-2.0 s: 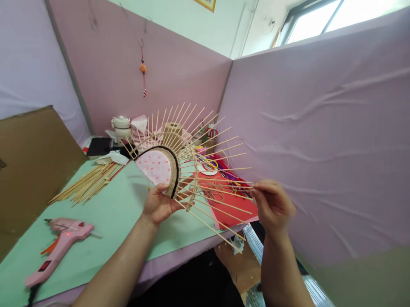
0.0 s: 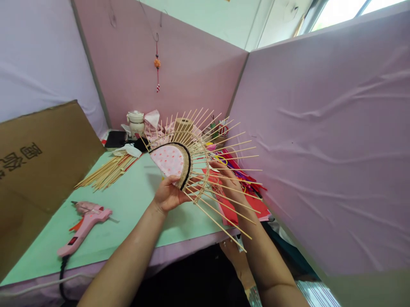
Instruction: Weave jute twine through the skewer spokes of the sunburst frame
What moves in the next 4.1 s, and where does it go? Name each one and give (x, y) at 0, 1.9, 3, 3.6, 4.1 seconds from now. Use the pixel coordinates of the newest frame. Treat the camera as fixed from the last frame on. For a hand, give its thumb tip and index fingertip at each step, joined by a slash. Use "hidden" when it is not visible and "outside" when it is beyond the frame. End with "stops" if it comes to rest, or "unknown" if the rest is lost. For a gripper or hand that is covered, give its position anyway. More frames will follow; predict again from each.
sunburst frame with skewer spokes: (187, 162) (176, 194) (174, 200) (172, 197) (172, 197)
jute twine strand: (211, 169) hidden (199, 205) (219, 211) (223, 207)
left hand: (179, 180)/(194, 176) (166, 215)/(183, 204) (168, 218)/(180, 209) (166, 216)/(176, 208) (165, 220)/(176, 210)

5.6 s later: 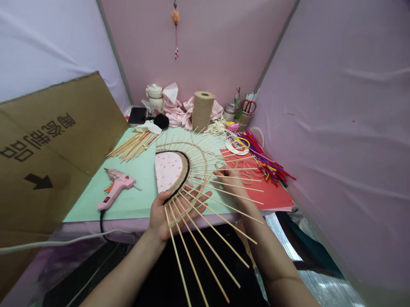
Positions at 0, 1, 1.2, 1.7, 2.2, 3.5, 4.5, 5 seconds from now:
jute twine strand: (218, 171) (235, 173) (240, 173) (233, 169) (215, 167) (218, 167) (230, 170) (242, 168)
left hand: (174, 192)/(190, 189) (170, 196)/(185, 190) (169, 196)/(185, 190) (170, 196)/(186, 191) (173, 197)/(189, 191) (176, 199)/(192, 193) (175, 201)/(193, 196) (175, 201)/(193, 197)
right hand: (214, 172)/(216, 175) (257, 184)/(258, 184) (267, 185)/(269, 184) (246, 175)/(248, 177) (202, 168)/(203, 170) (208, 181)/(209, 167) (233, 173)/(234, 173) (266, 171)/(270, 165)

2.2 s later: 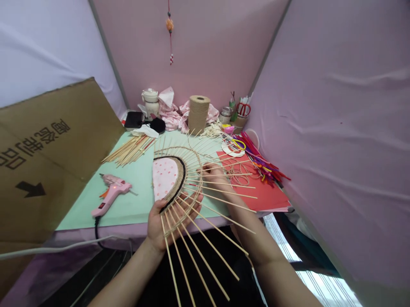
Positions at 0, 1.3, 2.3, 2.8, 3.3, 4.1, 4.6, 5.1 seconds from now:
sunburst frame with skewer spokes: (183, 180) (185, 181) (186, 182) (187, 182) (188, 183) (194, 182) stops
jute twine strand: (211, 170) (214, 170) (225, 173) (237, 170) (237, 168) (218, 173) (227, 171) (223, 176)
left hand: (169, 201)/(185, 195) (172, 203)/(188, 197) (172, 205)/(189, 200) (171, 205)/(189, 200) (171, 205)/(190, 201) (176, 207)/(195, 200) (177, 205)/(195, 197) (179, 203)/(197, 197)
right hand: (199, 171)/(199, 173) (204, 184)/(205, 171) (228, 176)/(230, 175) (260, 173)/(264, 167) (259, 161)/(262, 157) (207, 177)/(207, 176) (233, 174)/(232, 171) (220, 179)/(222, 177)

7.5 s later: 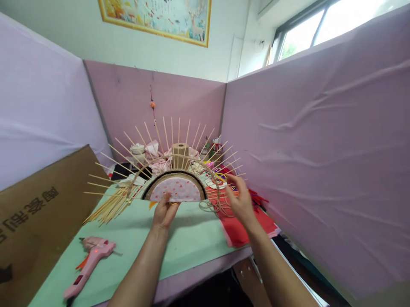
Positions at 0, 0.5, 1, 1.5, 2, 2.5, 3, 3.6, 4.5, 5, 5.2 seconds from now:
sunburst frame with skewer spokes: (176, 172) (173, 172) (178, 172) (193, 182) (197, 188) (195, 193) (186, 202) (186, 203) (186, 195) (168, 181) (162, 181)
jute twine strand: (218, 189) (205, 176) (210, 181) (205, 165) (204, 168) (209, 169) (215, 170) (218, 167) hidden hidden (220, 199)
left hand: (170, 192)/(167, 183) (169, 194)/(166, 185) (165, 194)/(163, 186) (171, 197)/(175, 189) (174, 198)/(178, 190) (173, 198)/(180, 191) (164, 207)/(172, 202) (164, 208)/(172, 203) (163, 207)/(167, 199) (156, 204)/(157, 194) (158, 203)/(156, 193)
right hand: (230, 186)/(229, 176) (205, 179)/(206, 166) (210, 232)/(204, 232) (208, 169)/(205, 163) (202, 167)/(204, 169) (208, 167)/(211, 168) (222, 160)/(225, 165) (234, 150)/(233, 150) unknown

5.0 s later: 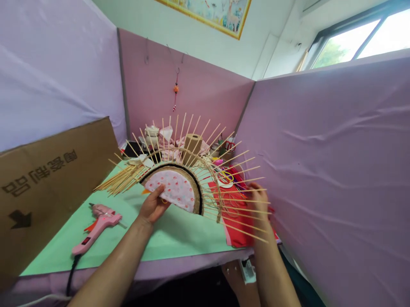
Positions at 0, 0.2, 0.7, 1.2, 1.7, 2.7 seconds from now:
sunburst frame with skewer spokes: (179, 168) (174, 166) (172, 166) (173, 167) (190, 159) (170, 190)
jute twine strand: hidden (231, 197) (214, 171) (216, 170) (221, 195) (207, 199)
left hand: (165, 188)/(166, 178) (167, 187)/(166, 177) (168, 188)/(166, 175) (166, 189)/(163, 176) (167, 170)/(170, 163) (174, 168)/(172, 171)

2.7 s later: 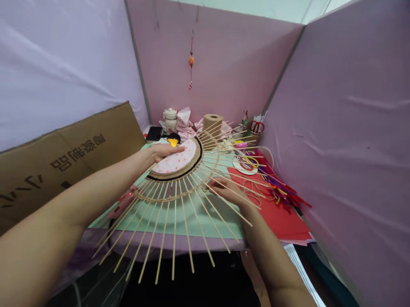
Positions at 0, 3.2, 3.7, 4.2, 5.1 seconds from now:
sunburst frame with skewer spokes: (184, 172) hidden (198, 198) (198, 179) (200, 187)
jute twine strand: (221, 184) (240, 199) (240, 189) (241, 180) (234, 190)
right hand: (210, 188)/(208, 189) (253, 213)/(253, 218) unknown

